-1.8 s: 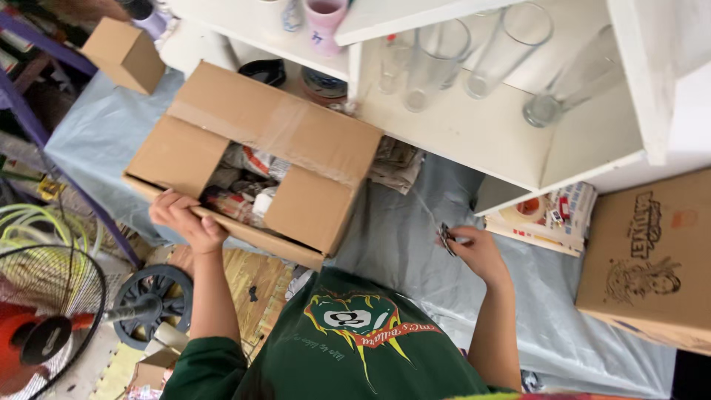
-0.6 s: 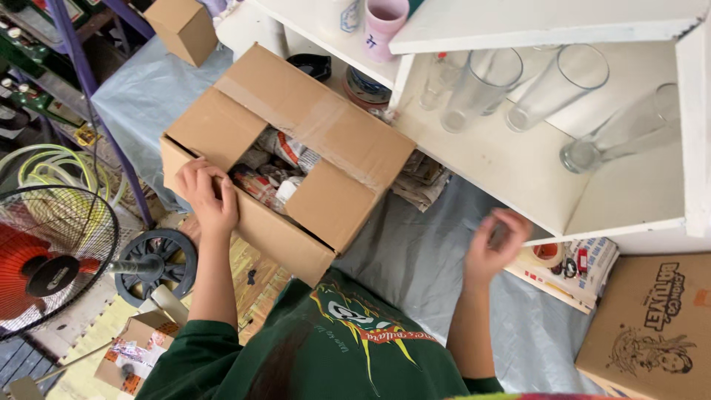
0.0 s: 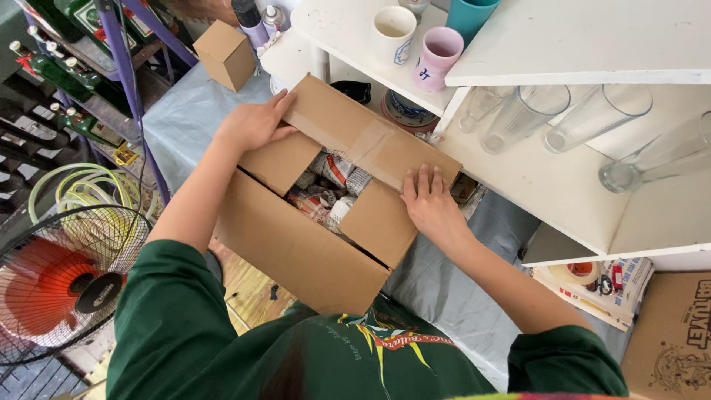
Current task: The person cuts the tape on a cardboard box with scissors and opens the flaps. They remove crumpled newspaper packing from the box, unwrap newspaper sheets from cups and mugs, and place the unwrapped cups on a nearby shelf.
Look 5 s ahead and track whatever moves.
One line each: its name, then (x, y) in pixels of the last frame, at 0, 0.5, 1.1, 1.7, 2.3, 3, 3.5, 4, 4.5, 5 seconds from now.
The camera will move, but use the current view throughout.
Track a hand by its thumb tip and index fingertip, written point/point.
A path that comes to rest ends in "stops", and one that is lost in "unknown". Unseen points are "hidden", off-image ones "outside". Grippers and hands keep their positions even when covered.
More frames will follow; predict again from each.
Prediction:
cardboard box with taped flaps: (333, 191) (333, 196) (341, 188) (347, 189) (345, 189) (325, 187) (322, 186) (321, 186) (319, 184) (317, 182)
black-handled scissors: (605, 278) (605, 278) (605, 278) (602, 278) (593, 308) (419, 261) (409, 256) stops
left hand: (293, 130)/(289, 91) (291, 134)/(295, 105) (394, 199)/(425, 176) (401, 200)/(420, 175) (399, 198)/(418, 173) (399, 192)/(414, 172) (396, 190)/(411, 172) stops
right hand: (405, 196)/(416, 172) (407, 204)/(418, 180) (614, 296)/(632, 297) (597, 281)/(615, 283) (583, 297)/(584, 308) (444, 273)/(409, 295) (428, 274)/(395, 289) (420, 271)/(390, 287) stops

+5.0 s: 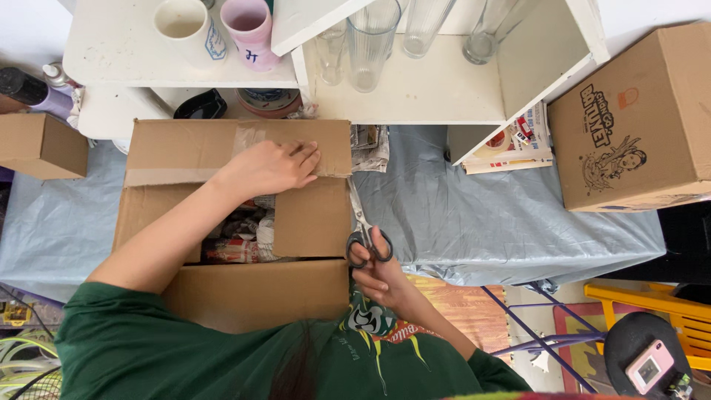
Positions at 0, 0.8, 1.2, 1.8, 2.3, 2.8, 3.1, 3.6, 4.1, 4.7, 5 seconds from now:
cardboard box with taped flaps: (235, 217) (244, 210) (245, 192) (229, 210) (193, 233) (205, 236) (200, 224) (238, 218) (231, 216) (249, 179) (237, 181)
black-handled scissors: (363, 226) (353, 200) (343, 188) (210, 235) (164, 211) (187, 261) (332, 278) (501, 210) (529, 129) (515, 122) (515, 122)
left hand: (311, 175)/(312, 151) (219, 200)/(197, 162) (268, 265)/(251, 243) (95, 235)/(98, 221) (160, 151)/(163, 140) (159, 185)/(177, 132) (118, 116)/(107, 93) (175, 156)/(165, 144) (218, 185)/(193, 162) (178, 152)/(182, 134) (96, 137)/(92, 119)
right hand: (379, 229)/(367, 262) (351, 226)/(333, 234) (342, 204)/(333, 223) (209, 260)/(245, 253) (155, 229)/(191, 232) (177, 282)/(213, 290) (315, 290)/(328, 306) (487, 213)/(490, 219) (529, 128)/(540, 127) (410, 151)/(406, 146) (273, 207)/(271, 194)

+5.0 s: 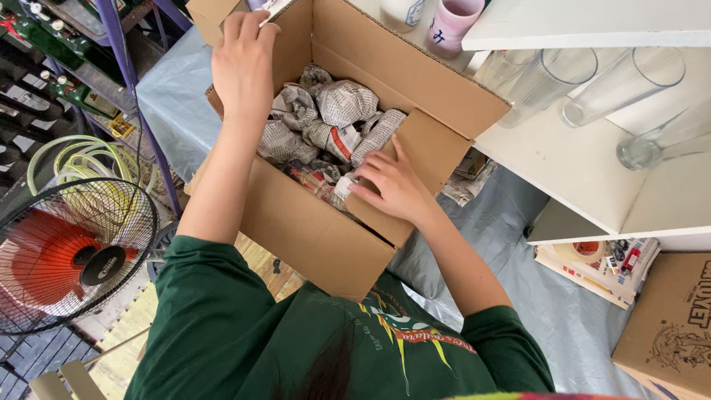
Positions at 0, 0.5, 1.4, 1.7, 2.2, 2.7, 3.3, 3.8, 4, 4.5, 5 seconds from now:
cardboard box with taped flaps: (339, 144) (353, 154) (350, 152) (350, 152) (347, 155) (331, 153) (343, 155) (316, 143) (278, 128) (247, 107) (232, 110)
newspaper wrapping sheet: (378, 136) (378, 136) (419, 152) (475, 206) (508, 253) (499, 252) stops
left hand: (266, 45)/(273, 30) (347, 135)/(346, 124) (423, 166)/(417, 107) (454, 212)/(460, 167) (238, 119)/(201, 106) (230, 125)/(219, 116) (239, 116)/(231, 121) (194, 99)/(187, 100) (161, 70)/(155, 72) (126, 44)/(124, 48) (232, 162)/(214, 150)
right hand: (352, 184)/(358, 172) (470, 219)/(478, 221) (421, 213)/(454, 153) (442, 226)/(462, 185) (485, 243)/(504, 240) (473, 242)/(515, 243) (391, 222)/(411, 206) (329, 201)/(338, 185) (309, 189)/(316, 174) (290, 169)/(297, 154) (430, 243)/(458, 253)

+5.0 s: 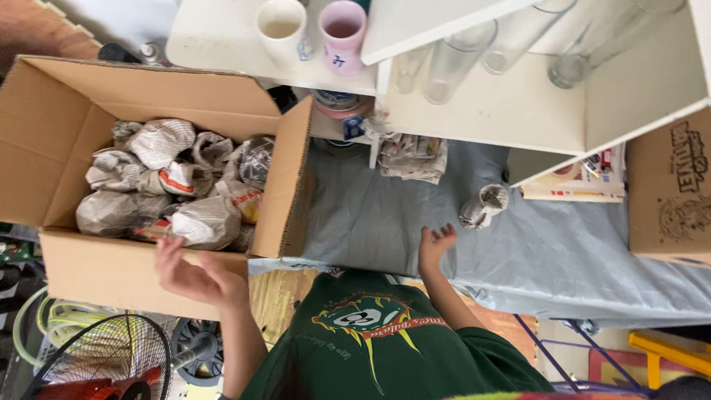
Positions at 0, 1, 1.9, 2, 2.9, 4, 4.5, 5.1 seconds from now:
newspaper wrapping sheet: (483, 207) (437, 203) (434, 199) (437, 200) (425, 192) (438, 210) (441, 211) (402, 202)
small clear glass with red lettering: hidden hidden hidden hidden hidden hidden (420, 214) (425, 228)
left hand: (202, 253)/(179, 252) (435, 200)/(426, 195) (432, 183)/(409, 158) (445, 208)/(418, 169) (426, 203)/(409, 177) (387, 192)/(416, 189) (407, 201)/(432, 209) (390, 206)/(395, 204)
right hand: (423, 222)/(453, 218) (441, 225)/(460, 194) (428, 226)/(442, 199) (432, 223)/(446, 198) (442, 230)/(438, 222) (505, 207)/(501, 197) (518, 229)/(529, 232) (418, 233)/(416, 216)

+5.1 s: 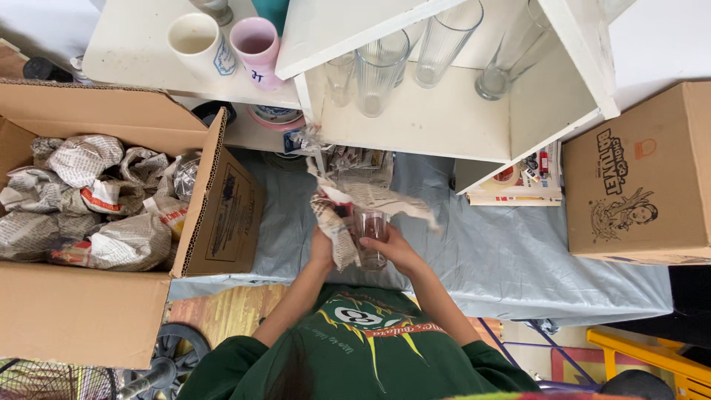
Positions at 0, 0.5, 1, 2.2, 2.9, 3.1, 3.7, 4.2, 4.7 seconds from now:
newspaper wrapping sheet: (355, 211) (315, 238) (314, 237) (345, 225) (346, 230) (341, 231) (341, 232) (348, 229) (354, 219)
small clear glass with red lettering: (372, 237) (471, 119) (473, 90) (474, 72) (474, 71) (458, 87) (416, 81) (417, 83) (414, 88)
left hand: (339, 216)/(345, 214) (280, 236)/(290, 225) (276, 232)/(286, 220) (315, 211)/(325, 198) (307, 213)/(323, 205) (305, 218)/(317, 207) (309, 220)/(320, 213) (315, 211)/(327, 201) (316, 202)/(331, 195)
right hand: (364, 242)/(364, 225) (444, 129)/(486, 110) (445, 105)/(497, 86) (447, 89)/(488, 67) (447, 89)/(486, 73) (435, 110)/(470, 88) (397, 106)/(427, 77) (399, 105)/(429, 64) (420, 226)/(435, 172)

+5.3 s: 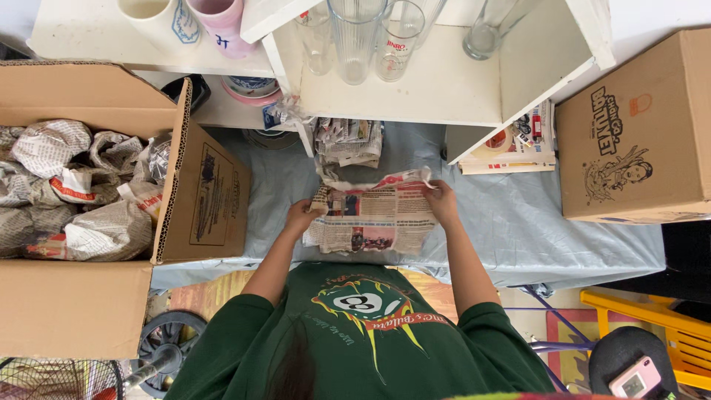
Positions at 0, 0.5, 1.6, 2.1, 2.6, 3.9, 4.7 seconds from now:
newspaper wrapping sheet: (370, 214) (379, 209) (402, 207) (415, 208) (413, 208) (401, 211) (420, 187)
left hand: (331, 206)/(323, 198) (334, 222)/(328, 222) (365, 219)/(363, 212) (374, 214)/(367, 216) (398, 224)/(399, 203) (381, 212)/(378, 212) (352, 134)/(318, 115)
right hand: (418, 187)/(426, 174) (350, 266)/(350, 227) (437, 212)/(437, 209) (404, 229)/(419, 207) (390, 247)/(385, 237) (426, 198)/(443, 195) (421, 199)/(442, 186)

